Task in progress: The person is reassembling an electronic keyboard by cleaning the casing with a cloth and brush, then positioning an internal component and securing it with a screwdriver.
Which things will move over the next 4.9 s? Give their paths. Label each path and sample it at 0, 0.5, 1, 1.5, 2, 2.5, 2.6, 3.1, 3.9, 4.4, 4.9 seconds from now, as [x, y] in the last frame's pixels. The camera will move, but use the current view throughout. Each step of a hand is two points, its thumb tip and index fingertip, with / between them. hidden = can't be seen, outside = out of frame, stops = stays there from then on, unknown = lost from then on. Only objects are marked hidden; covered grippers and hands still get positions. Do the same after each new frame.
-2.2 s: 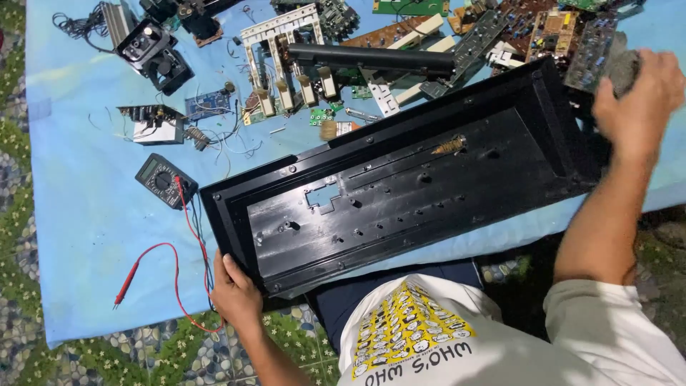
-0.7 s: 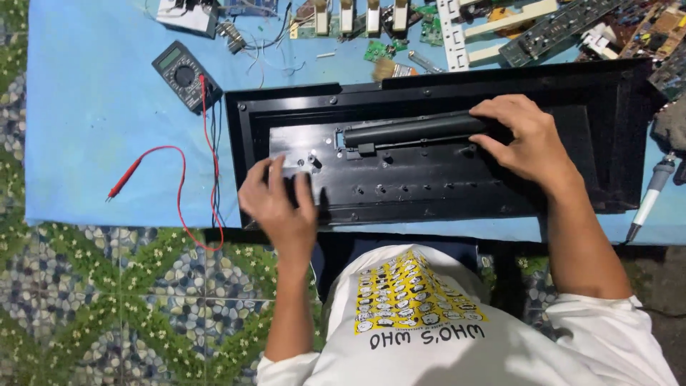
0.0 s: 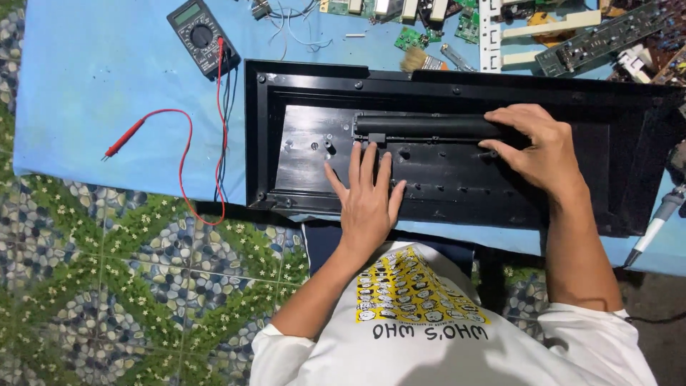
black tubular battery holder: [434, 128] [434, 129] [433, 128] [432, 126] [432, 130] [430, 133] [431, 133] [443, 139] [441, 138] [441, 140] [457, 136]
left hand: [404, 183]/[387, 154] [399, 185]/[388, 170] [397, 183]/[384, 159] [405, 164]/[380, 130] [413, 173]/[398, 139] [415, 167]/[400, 128] [416, 167]/[400, 129] [414, 164]/[399, 132] [430, 153]/[439, 123] [435, 150]/[442, 124] [447, 143]/[466, 123]
right hand: [485, 145]/[491, 114] [484, 146]/[487, 116] [492, 151]/[481, 121] [493, 148]/[483, 118] [495, 148]/[485, 123] [496, 151]/[484, 126] [496, 151]/[485, 126] [550, 154]/[552, 134] [638, 178]/[665, 168] [635, 185]/outside [529, 151]/[538, 125]

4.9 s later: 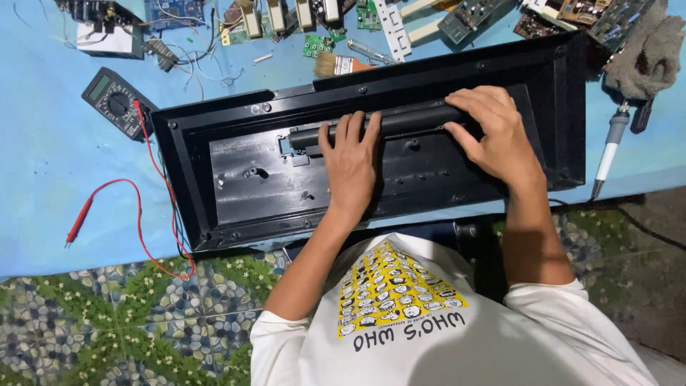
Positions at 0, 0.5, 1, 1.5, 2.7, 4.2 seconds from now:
black tubular battery holder: [384, 123] [384, 127] [386, 127] [399, 121] [358, 127] [340, 139]
left hand: [371, 135]/[380, 112] [345, 145]/[335, 118] [339, 146]/[332, 120] [345, 148]/[332, 119] [274, 170]/[256, 139] [293, 171]/[263, 148]
right hand: [448, 124]/[446, 97] [450, 123]/[449, 104] [455, 118]/[454, 103] [472, 113]/[470, 94] [447, 120]/[445, 102] [421, 130]/[415, 111]

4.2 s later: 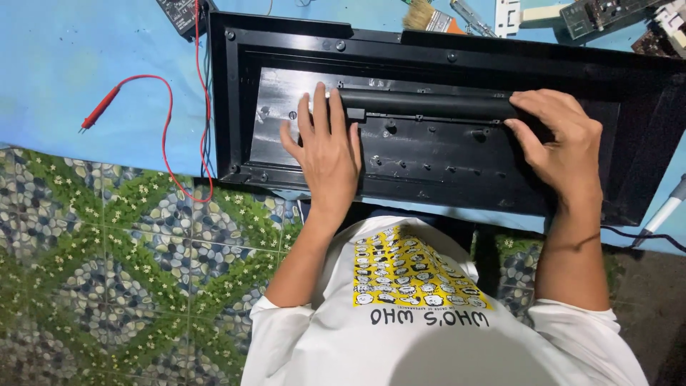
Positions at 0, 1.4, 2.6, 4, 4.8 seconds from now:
black tubular battery holder: [420, 105] [425, 103] [460, 124] [438, 131] [430, 130]
left hand: [355, 126]/[334, 90] [339, 119]/[330, 91] [370, 137]/[405, 102] [369, 150]/[398, 108] [378, 149]/[396, 110]
right hand: [510, 122]/[516, 99] [511, 122]/[514, 95] [513, 135]/[512, 114] [654, 141]/[684, 122] [467, 47]/[477, 33]

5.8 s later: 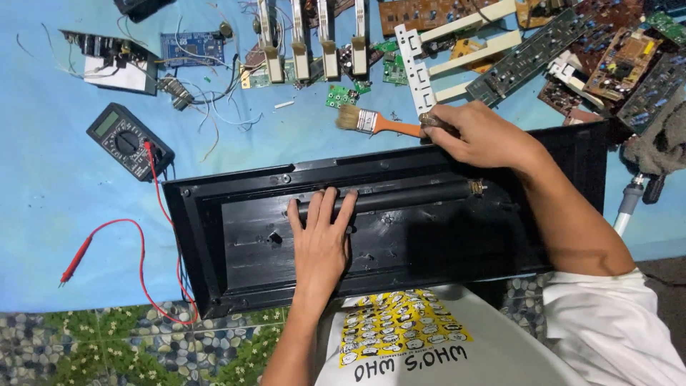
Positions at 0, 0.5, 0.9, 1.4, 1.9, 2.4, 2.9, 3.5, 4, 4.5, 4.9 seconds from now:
clear-handled screwdriver: [437, 123] [409, 115] [416, 103] [431, 36] [404, 122] [416, 109] [420, 102] [454, 186] [464, 176] stops
orange-handled paintbrush: [374, 122] [375, 123] [379, 114] [401, 35] [395, 62] stops
right hand: [432, 129]/[437, 140] [407, 130]/[410, 117] [409, 124]/[412, 106] [426, 49]/[438, 37] [399, 153]/[411, 130] [414, 126]/[417, 106] [412, 113]/[418, 105] [453, 193]/[450, 184] [445, 185]/[451, 185] [444, 186]/[448, 183] [445, 187]/[448, 179]

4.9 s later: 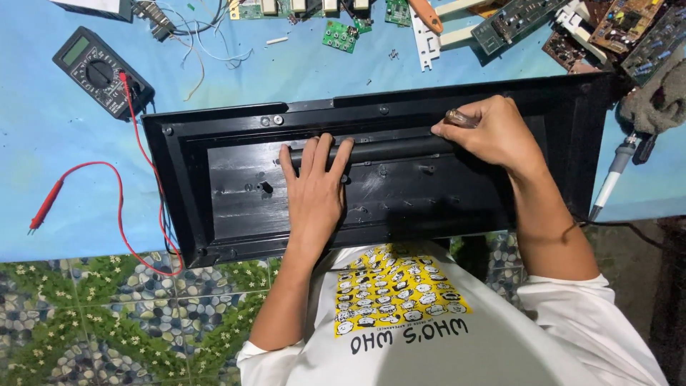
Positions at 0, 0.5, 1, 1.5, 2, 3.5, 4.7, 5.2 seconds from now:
black tubular battery holder: [384, 150] [383, 146] [367, 151] [360, 149] [357, 146] [358, 152] [376, 141] [375, 141]
clear-handled screwdriver: [459, 119] [457, 112] [450, 112] [447, 108] [454, 102] [453, 114] [464, 119] [460, 122]
left hand: [335, 172]/[350, 138] [360, 176]/[373, 131] [426, 133]/[435, 107] [438, 139]/[428, 127] [440, 137]/[427, 123] [440, 142]/[427, 131] [399, 152]/[409, 120] [399, 149]/[416, 120]
right hand: [441, 135]/[444, 127] [441, 131]/[446, 121] [432, 130]/[439, 122] [433, 128]/[438, 119] [437, 126]/[444, 115] [447, 131]/[441, 124] [458, 141]/[452, 115] [455, 134]/[449, 119]

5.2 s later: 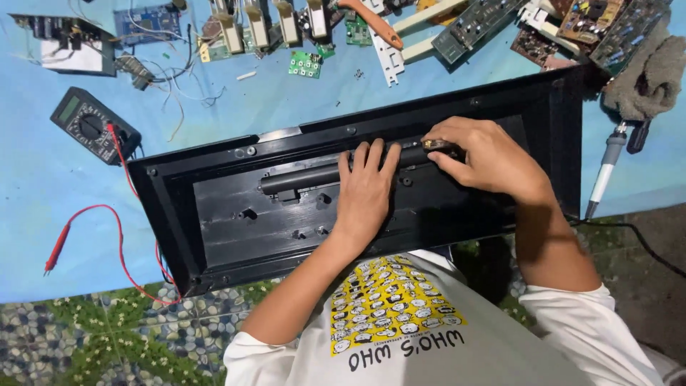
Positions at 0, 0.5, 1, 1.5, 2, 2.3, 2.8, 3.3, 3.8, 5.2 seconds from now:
clear-handled screwdriver: [438, 145] [436, 139] [423, 144] [417, 152] [446, 157] [442, 160] [446, 206] [428, 223] [419, 242] [424, 134]
left hand: [383, 173]/[396, 144] [379, 170]/[395, 144] [380, 170]/[393, 144] [380, 174]/[391, 147] [380, 179]/[385, 149] [374, 181]/[384, 146] [415, 212]/[416, 200] [403, 212]/[400, 231] [392, 221]/[399, 240] [379, 183]/[372, 154]
right hand: [434, 157]/[428, 141] [433, 146]/[427, 139] [426, 152]/[422, 148] [426, 156]/[424, 143] [448, 165]/[440, 154] [442, 157]/[435, 160] [426, 204]/[433, 212] [403, 221]/[404, 219] [402, 228]/[390, 221] [415, 146]/[421, 141]

